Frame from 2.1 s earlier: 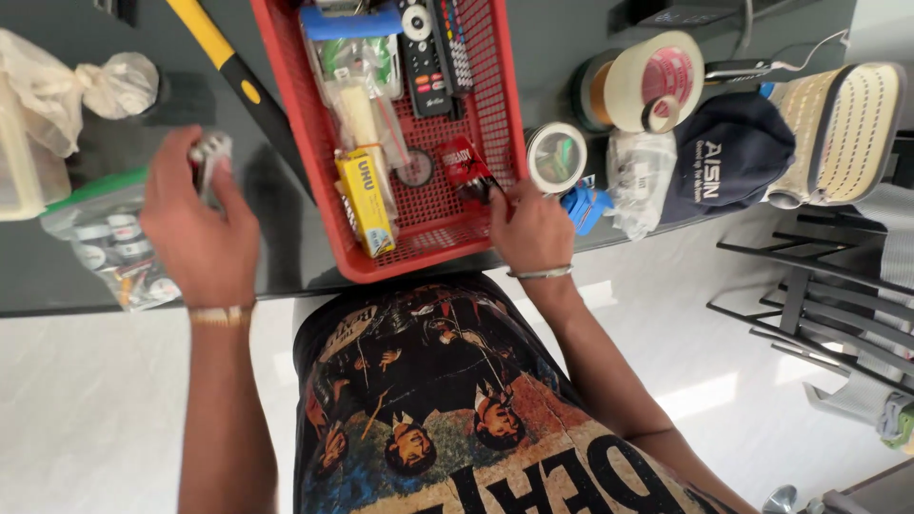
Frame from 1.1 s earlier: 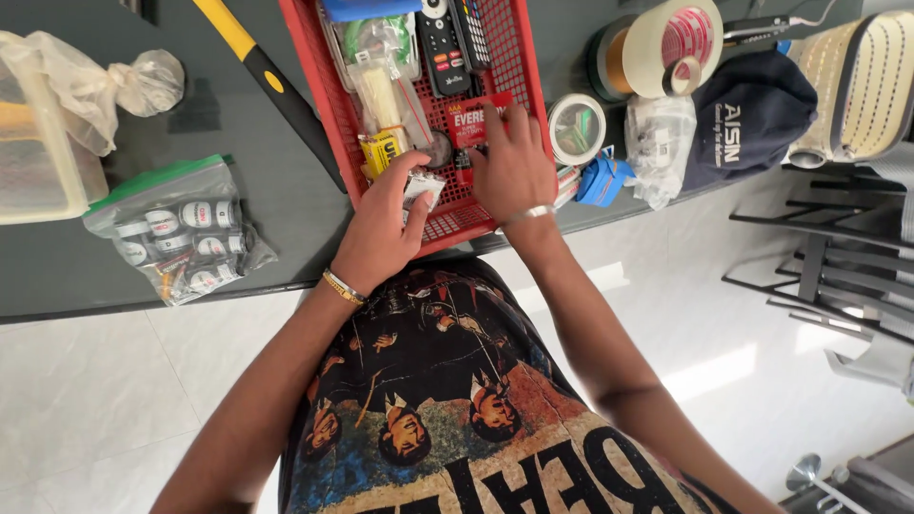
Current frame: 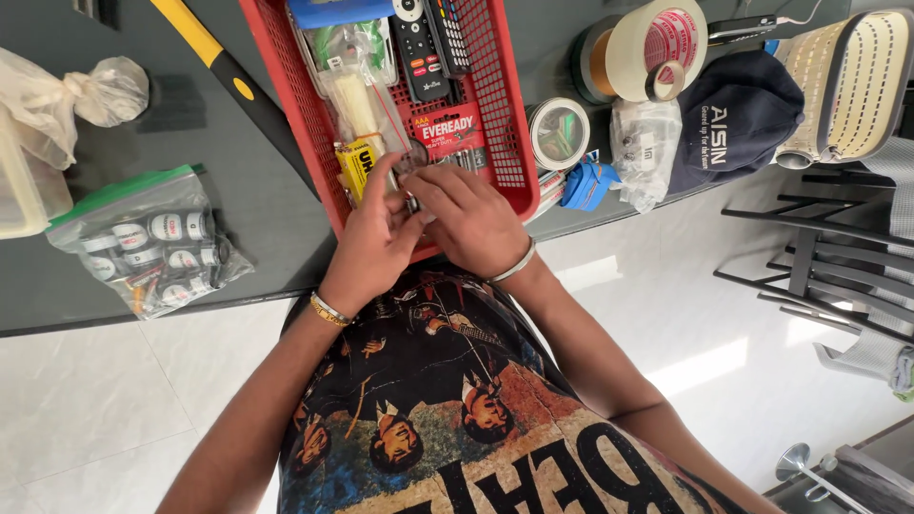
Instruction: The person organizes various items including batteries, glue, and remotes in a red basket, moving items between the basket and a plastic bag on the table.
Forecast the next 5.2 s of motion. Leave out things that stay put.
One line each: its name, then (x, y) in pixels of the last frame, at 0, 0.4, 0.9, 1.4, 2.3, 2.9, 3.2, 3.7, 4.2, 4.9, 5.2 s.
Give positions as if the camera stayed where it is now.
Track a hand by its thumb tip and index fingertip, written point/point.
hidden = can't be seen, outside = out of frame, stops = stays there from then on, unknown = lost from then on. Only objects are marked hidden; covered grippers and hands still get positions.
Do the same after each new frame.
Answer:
four-pack of silver batteries: (410, 198) (444, 190) (438, 197) (464, 162) (467, 177) (436, 180) (419, 169) (395, 154) (375, 141) (307, 133) (307, 133)
left hand: (426, 214)/(398, 153) (430, 196)/(430, 167) (438, 206)/(433, 187) (421, 215)/(417, 210) (417, 205)/(415, 200) (337, 186)/(345, 176) (333, 177)/(334, 168) (365, 187)/(364, 176) (363, 196)/(362, 190) (356, 199)/(353, 194) (356, 207)/(355, 201)
right hand: (425, 220)/(406, 172) (452, 216)/(459, 150) (458, 224)/(445, 174) (481, 186)/(473, 137) (492, 188)/(475, 153) (454, 179)/(439, 155) (432, 154)/(423, 149) (409, 132)/(401, 127) (440, 179)/(412, 149) (425, 237)/(385, 195) (440, 249)/(415, 229)

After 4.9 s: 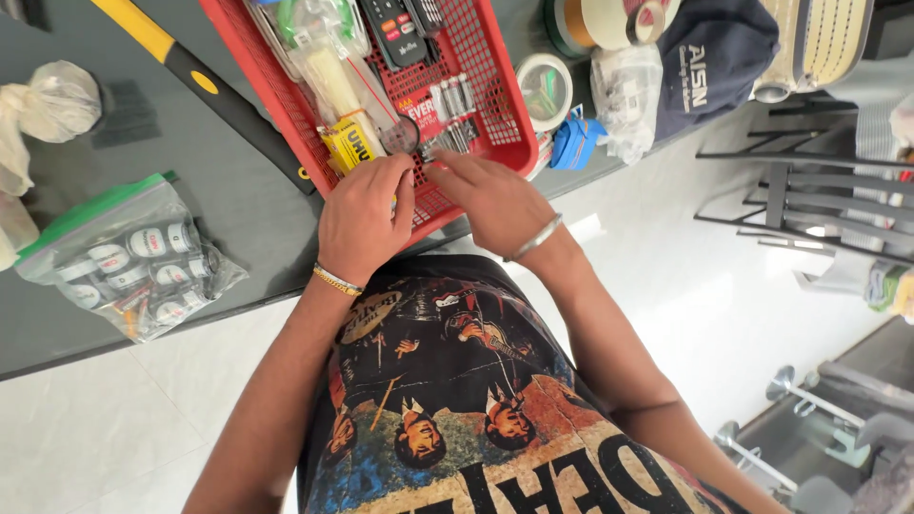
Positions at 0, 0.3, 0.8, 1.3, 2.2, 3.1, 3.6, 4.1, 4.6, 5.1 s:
round jar with silver-rimmed clear lid: (543, 91) (543, 91) (543, 91) (476, 105) (532, 116) (395, 191) (371, 92) (371, 115) (371, 113) (367, 109)
left hand: (411, 178)/(408, 172) (416, 185)/(416, 179) (395, 194)/(392, 182) (463, 198)/(459, 184) (357, 201)/(343, 182) (384, 221)/(373, 177) (290, 206)/(274, 184) (298, 209)/(286, 195) (310, 213)/(293, 193) (321, 202)/(300, 176)
right hand: (479, 209)/(435, 171) (505, 219)/(483, 201) (538, 142)/(546, 75) (489, 154)/(480, 48) (505, 159)/(556, 56) (394, 249)/(365, 137) (384, 147)/(335, 24) (385, 163)/(335, 65) (389, 160)/(339, 56) (547, 90)/(542, 48)

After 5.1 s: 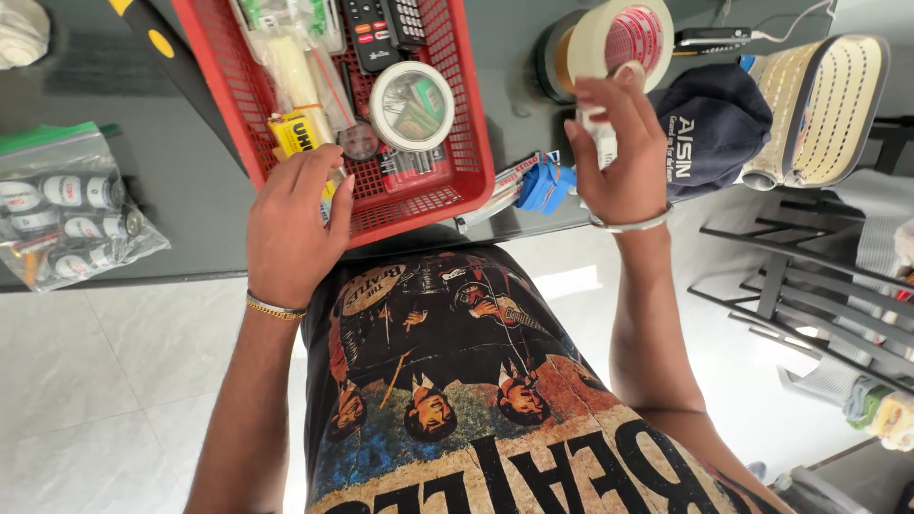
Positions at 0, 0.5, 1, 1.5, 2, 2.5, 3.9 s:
four-pack of silver batteries: hidden hidden (404, 110) (394, 143) (373, 178) hidden (426, 184)
round jar with silver-rimmed clear lid: (411, 106) (410, 99) (297, 137) (292, 136) (294, 118) (396, 102) (459, 110)
left hand: (349, 181)/(336, 153) (424, 146)/(391, 36) (344, 181)/(244, 96) (344, 179)/(233, 96) (339, 160)/(231, 73) (415, 148)/(372, 54) (553, 250)/(557, 212)
right hand: (575, 124)/(579, 86) (497, 144)/(492, 102) (434, 115)/(417, 93) (411, 163)/(396, 123) (395, 182)/(365, 153) (461, 82)/(439, 67) (589, 200)/(602, 159)

